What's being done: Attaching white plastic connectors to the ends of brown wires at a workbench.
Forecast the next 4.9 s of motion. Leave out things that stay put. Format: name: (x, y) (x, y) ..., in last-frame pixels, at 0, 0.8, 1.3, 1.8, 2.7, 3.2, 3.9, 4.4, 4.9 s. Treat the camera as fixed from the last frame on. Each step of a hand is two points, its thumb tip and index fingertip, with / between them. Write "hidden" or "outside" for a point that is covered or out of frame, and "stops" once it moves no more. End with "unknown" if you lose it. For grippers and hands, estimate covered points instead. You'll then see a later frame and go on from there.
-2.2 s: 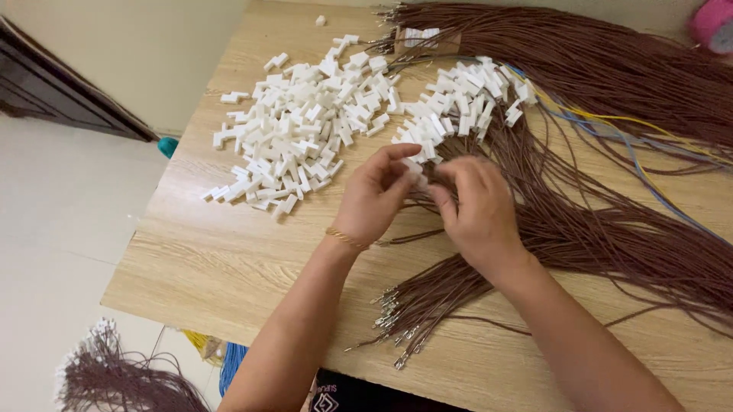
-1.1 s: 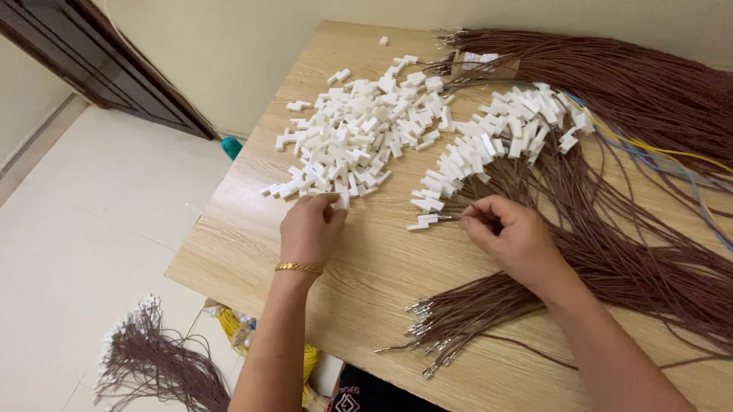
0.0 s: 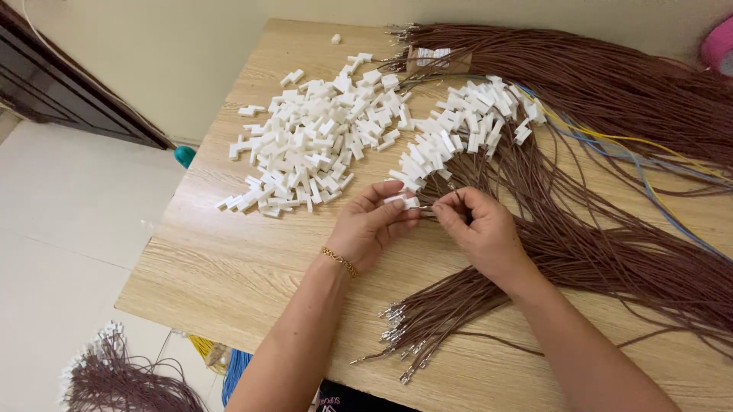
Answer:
left hand: (395, 200)/(399, 187) (397, 201)/(404, 192) (405, 207)/(408, 197) (410, 209)/(411, 200) (411, 212)/(414, 203) (407, 204)/(412, 195) (403, 205)/(406, 197) (391, 196)/(396, 187) (398, 201)/(403, 193)

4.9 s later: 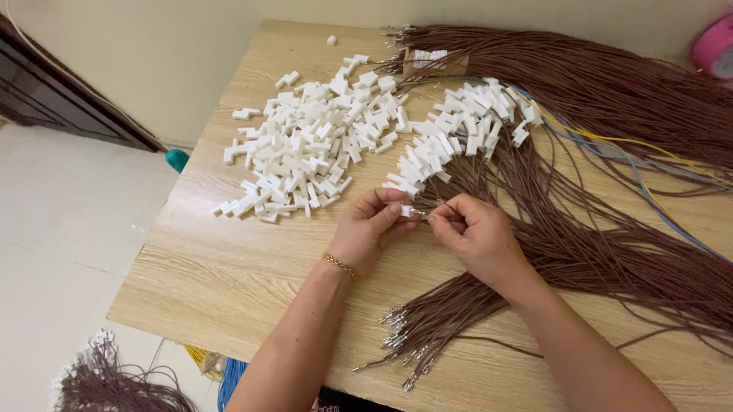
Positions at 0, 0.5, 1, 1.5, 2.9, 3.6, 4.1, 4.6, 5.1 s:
left hand: (395, 206)/(401, 198) (399, 208)/(404, 200) (404, 212)/(408, 206) (406, 209)/(411, 203) (409, 213)/(411, 209) (406, 211)/(404, 192) (403, 205)/(399, 180) (404, 205)/(412, 206) (400, 203)/(404, 207)

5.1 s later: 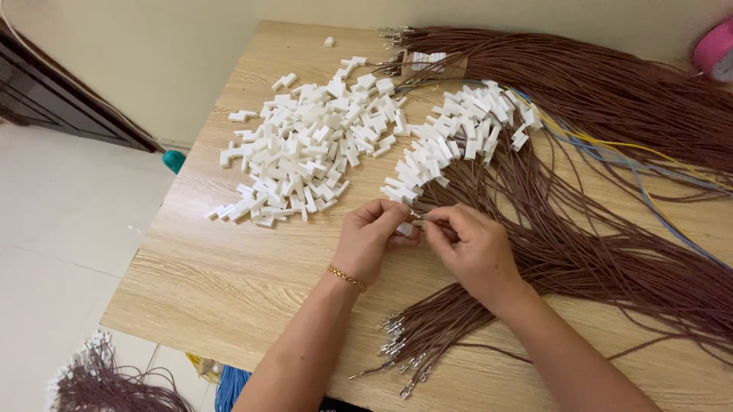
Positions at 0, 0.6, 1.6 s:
white plastic connector: (404, 229) (401, 199) (409, 201)
brown wires with metal terminals: (426, 217) (443, 213) (439, 215)
left hand: (400, 209)/(404, 212) (400, 204)/(396, 181) (409, 209)/(406, 182)
right hand: (428, 229)/(430, 216) (445, 221)/(453, 217) (440, 221)/(445, 217)

